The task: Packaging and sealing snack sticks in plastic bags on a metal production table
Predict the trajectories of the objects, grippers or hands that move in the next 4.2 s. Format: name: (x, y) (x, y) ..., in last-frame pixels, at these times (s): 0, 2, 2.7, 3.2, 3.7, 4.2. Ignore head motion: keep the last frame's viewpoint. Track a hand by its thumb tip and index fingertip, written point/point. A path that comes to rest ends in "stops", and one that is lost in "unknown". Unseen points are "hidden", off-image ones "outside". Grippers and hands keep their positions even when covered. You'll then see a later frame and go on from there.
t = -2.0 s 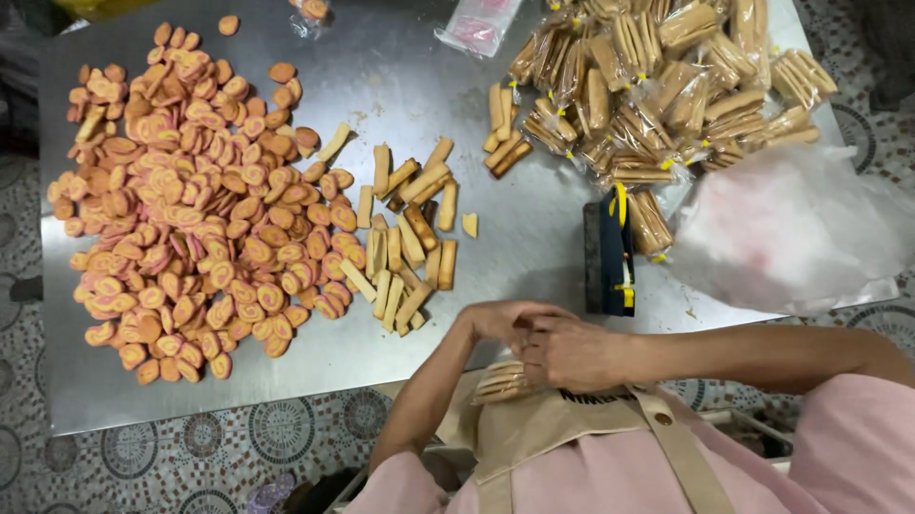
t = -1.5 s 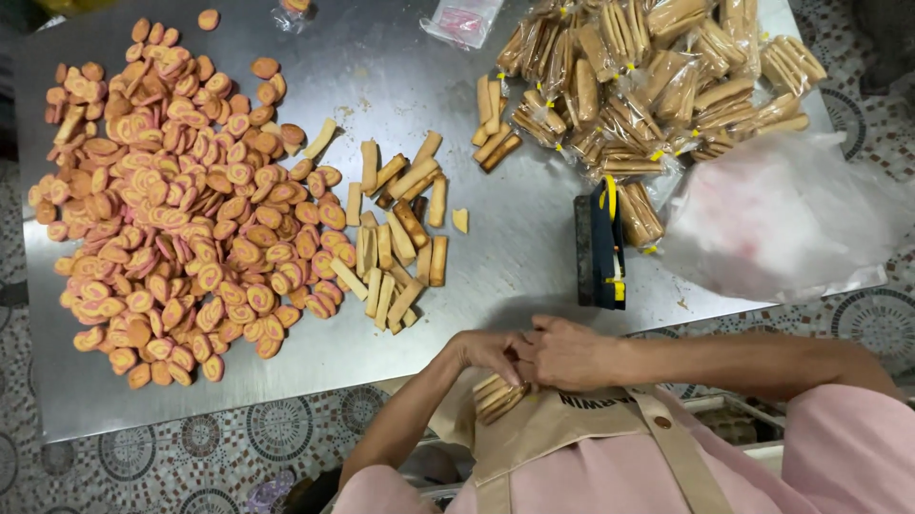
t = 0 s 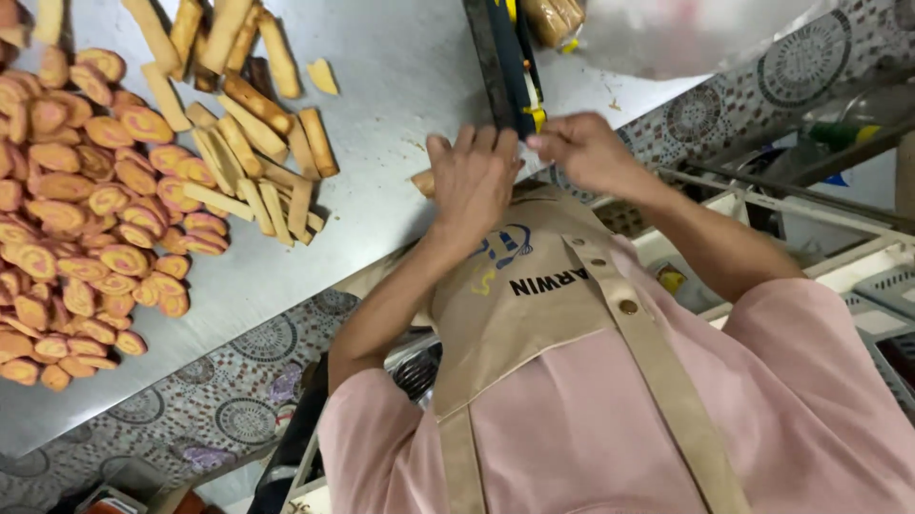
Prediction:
left hand: (512, 157)/(503, 150) (282, 137)/(263, 120) (245, 161)/(224, 144) outside (245, 178)/(249, 166) (248, 234)/(247, 222)
right hand: (529, 135)/(540, 160) outside outside outside outside outside

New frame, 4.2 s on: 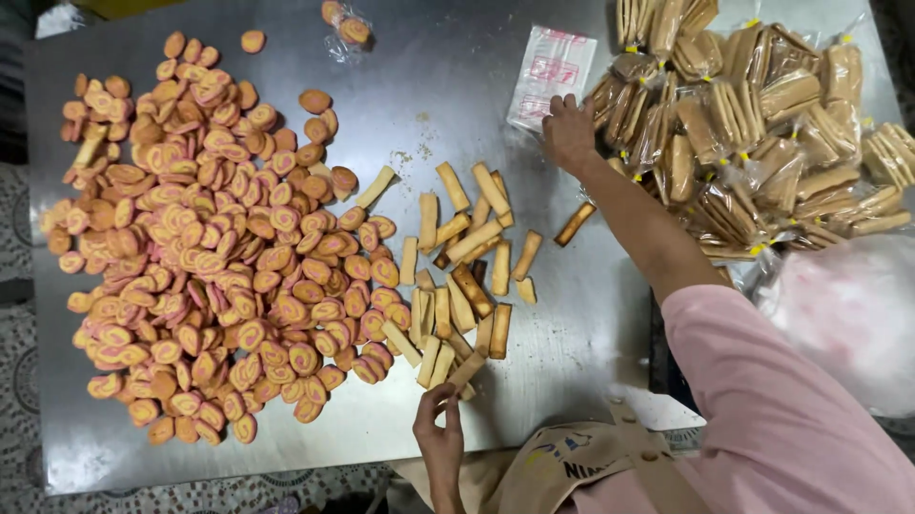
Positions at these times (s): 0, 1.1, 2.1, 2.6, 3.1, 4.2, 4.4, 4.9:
clear plastic bag: hidden (495, 410) (507, 414) (511, 403) (511, 408) (528, 383) (532, 386) (536, 380)
pair of browned snack sticks: (575, 223) (575, 223) (575, 238) (529, 265) (535, 268) (550, 365) (544, 373) (534, 363)
stack of plastic bags with pink print: (552, 79) (551, 118) stops
left hand: (449, 397)/(452, 387) (493, 422)/(481, 429) (475, 419)/(469, 426) (464, 397)/(455, 405) (463, 403)/(467, 394) (527, 378)/(528, 377) (529, 378)/(530, 378) (529, 419)/(521, 407)
right hand: (543, 135)/(552, 133) (492, 416)/(512, 420) (590, 239)/(577, 225) (536, 268)/(536, 257) (550, 284)/(548, 266) (539, 380)/(551, 373) (543, 391)/(540, 383) (538, 377)/(546, 367)

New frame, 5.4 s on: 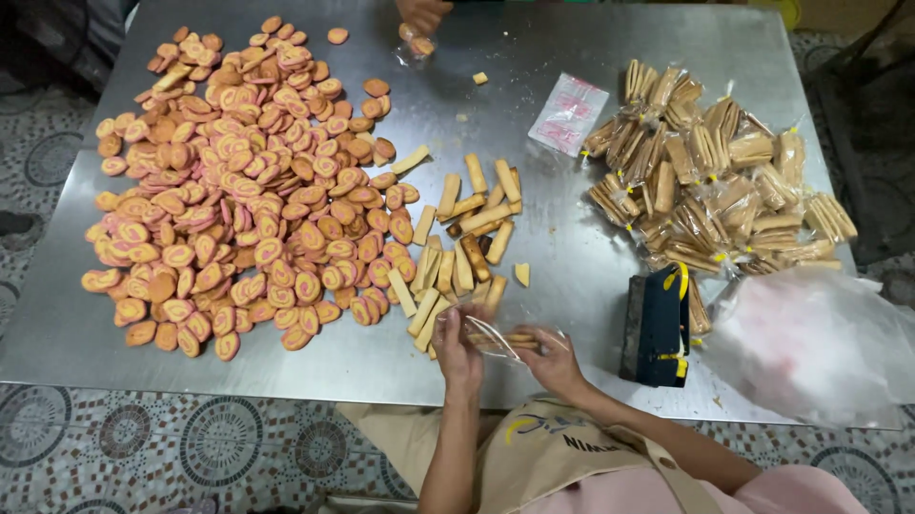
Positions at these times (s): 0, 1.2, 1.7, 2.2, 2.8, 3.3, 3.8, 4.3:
clear plastic bag: (493, 337) (461, 343) (410, 355) (437, 318) (467, 318) (428, 337) (426, 341) (432, 348)
pair of browned snack sticks: (503, 340) (458, 343) (399, 351) (423, 313) hidden hidden hidden hidden
golden snack stick: (476, 257) (476, 257) (476, 257) (523, 338) (482, 323) (426, 339) (425, 345) (432, 352)
pair of golden snack sticks: (489, 296) (489, 296) (489, 296) (489, 296) (489, 296) (489, 296) (498, 320) (501, 327)
left hand: (452, 310)/(457, 310) (431, 316)/(447, 312) (368, 342)/(396, 337) (393, 299)/(415, 294) (423, 296)/(447, 291) (390, 324)/(412, 315) (390, 328)/(411, 322) (393, 336)/(412, 329)
right hand: (510, 347)/(513, 329) (492, 361)/(469, 343) (470, 289)/(489, 265) (558, 354)/(558, 349) (514, 334)/(532, 341) (511, 311)/(499, 293) (515, 318)/(498, 297) (522, 324)/(515, 317)

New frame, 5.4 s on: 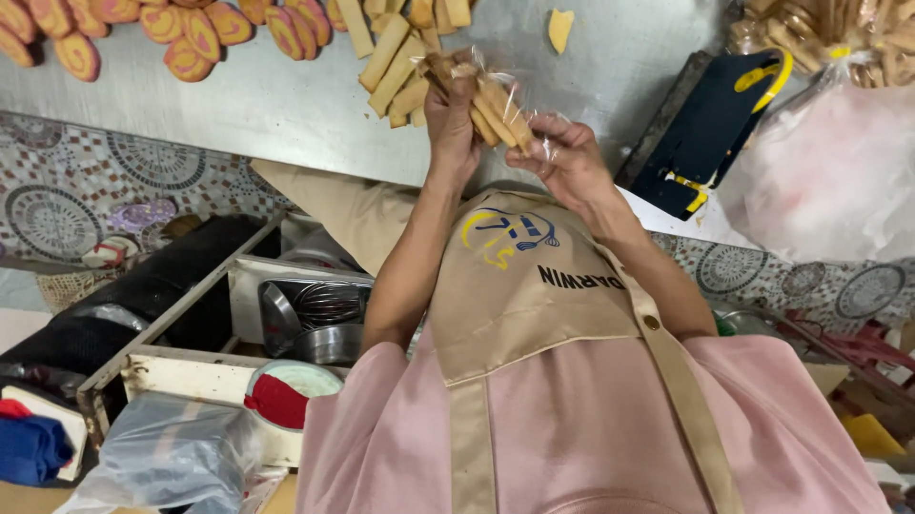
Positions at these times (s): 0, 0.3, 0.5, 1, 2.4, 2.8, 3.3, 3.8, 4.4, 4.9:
clear plastic bag: (486, 107) (498, 103) (499, 106) (507, 107) (593, 127) (575, 192) (557, 238) (522, 143) (535, 208) (575, 204)
left hand: (463, 83)/(468, 69) (474, 78)/(484, 63) (485, 68)/(485, 71) (492, 81)/(484, 66) (602, 134)/(602, 115) (597, 169)/(600, 164) (599, 221)/(608, 238) (594, 173)/(594, 157) (609, 191)/(604, 195) (602, 237)/(597, 208)
right hand: (531, 148)/(525, 120) (517, 155)/(523, 109) (516, 133)/(533, 110) (562, 139)/(574, 121) (599, 123)/(656, 60) (625, 136)/(634, 167) (662, 243)/(633, 216) (597, 145)/(594, 154) (591, 193)/(598, 190) (596, 238)/(605, 235)

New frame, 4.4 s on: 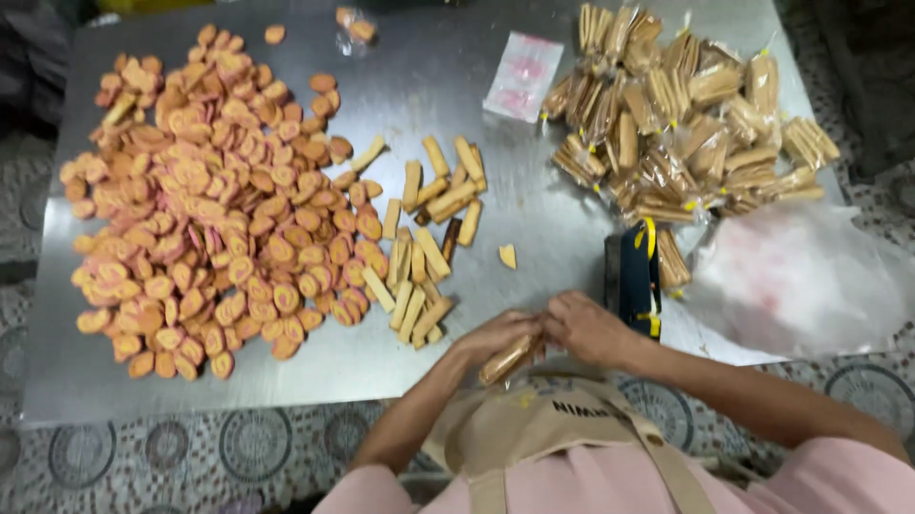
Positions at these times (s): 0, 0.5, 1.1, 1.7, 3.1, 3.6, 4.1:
clear plastic bag: (510, 357) (531, 342) (569, 326) (581, 310) hidden hidden hidden
left hand: (551, 326)/(555, 332) (559, 359)/(550, 341) (612, 334)/(622, 325) (627, 319)/(625, 317) (501, 285)/(493, 265) (473, 300)/(469, 289) (467, 303)/(463, 292)
right hand: (546, 333)/(554, 332) (557, 361)/(570, 361) (641, 342)/(641, 357) (660, 305)/(663, 322) unknown

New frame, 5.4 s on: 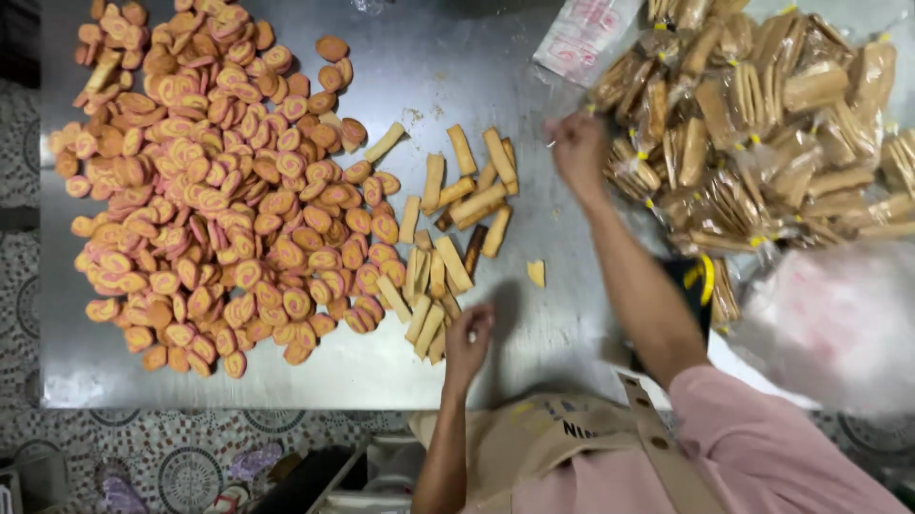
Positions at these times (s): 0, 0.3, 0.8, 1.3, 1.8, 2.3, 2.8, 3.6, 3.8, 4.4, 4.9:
clear plastic bag: (559, 107) (516, 330) (502, 392) (451, 399) (440, 406) (476, 387) (507, 371) (575, 333) (580, 333) (583, 309) (530, 321)
pair of pale snack sticks: (496, 231) (496, 231) (496, 231) (496, 231) (502, 239) (493, 242) (546, 348) (600, 337) (590, 339) (559, 327) (531, 315)
left hand: (488, 316)/(491, 308) (497, 331)/(494, 321) (482, 404)/(476, 399) (429, 408)/(420, 396) (422, 391)/(426, 384) (456, 383)/(454, 373) (506, 350)/(501, 318) (570, 338)/(570, 320) (584, 330)/(577, 324) (597, 332)/(600, 328) (601, 364)/(603, 355)
right hand: (547, 122)/(557, 136) (494, 323)/(502, 323) (520, 386)/(534, 381) (449, 284)/(464, 270) (519, 222)/(506, 220) (512, 255)/(513, 243) (561, 367)/(555, 355) (598, 359)/(608, 349) (589, 357)/(598, 343) (589, 334)/(594, 332) (567, 332)/(557, 319)

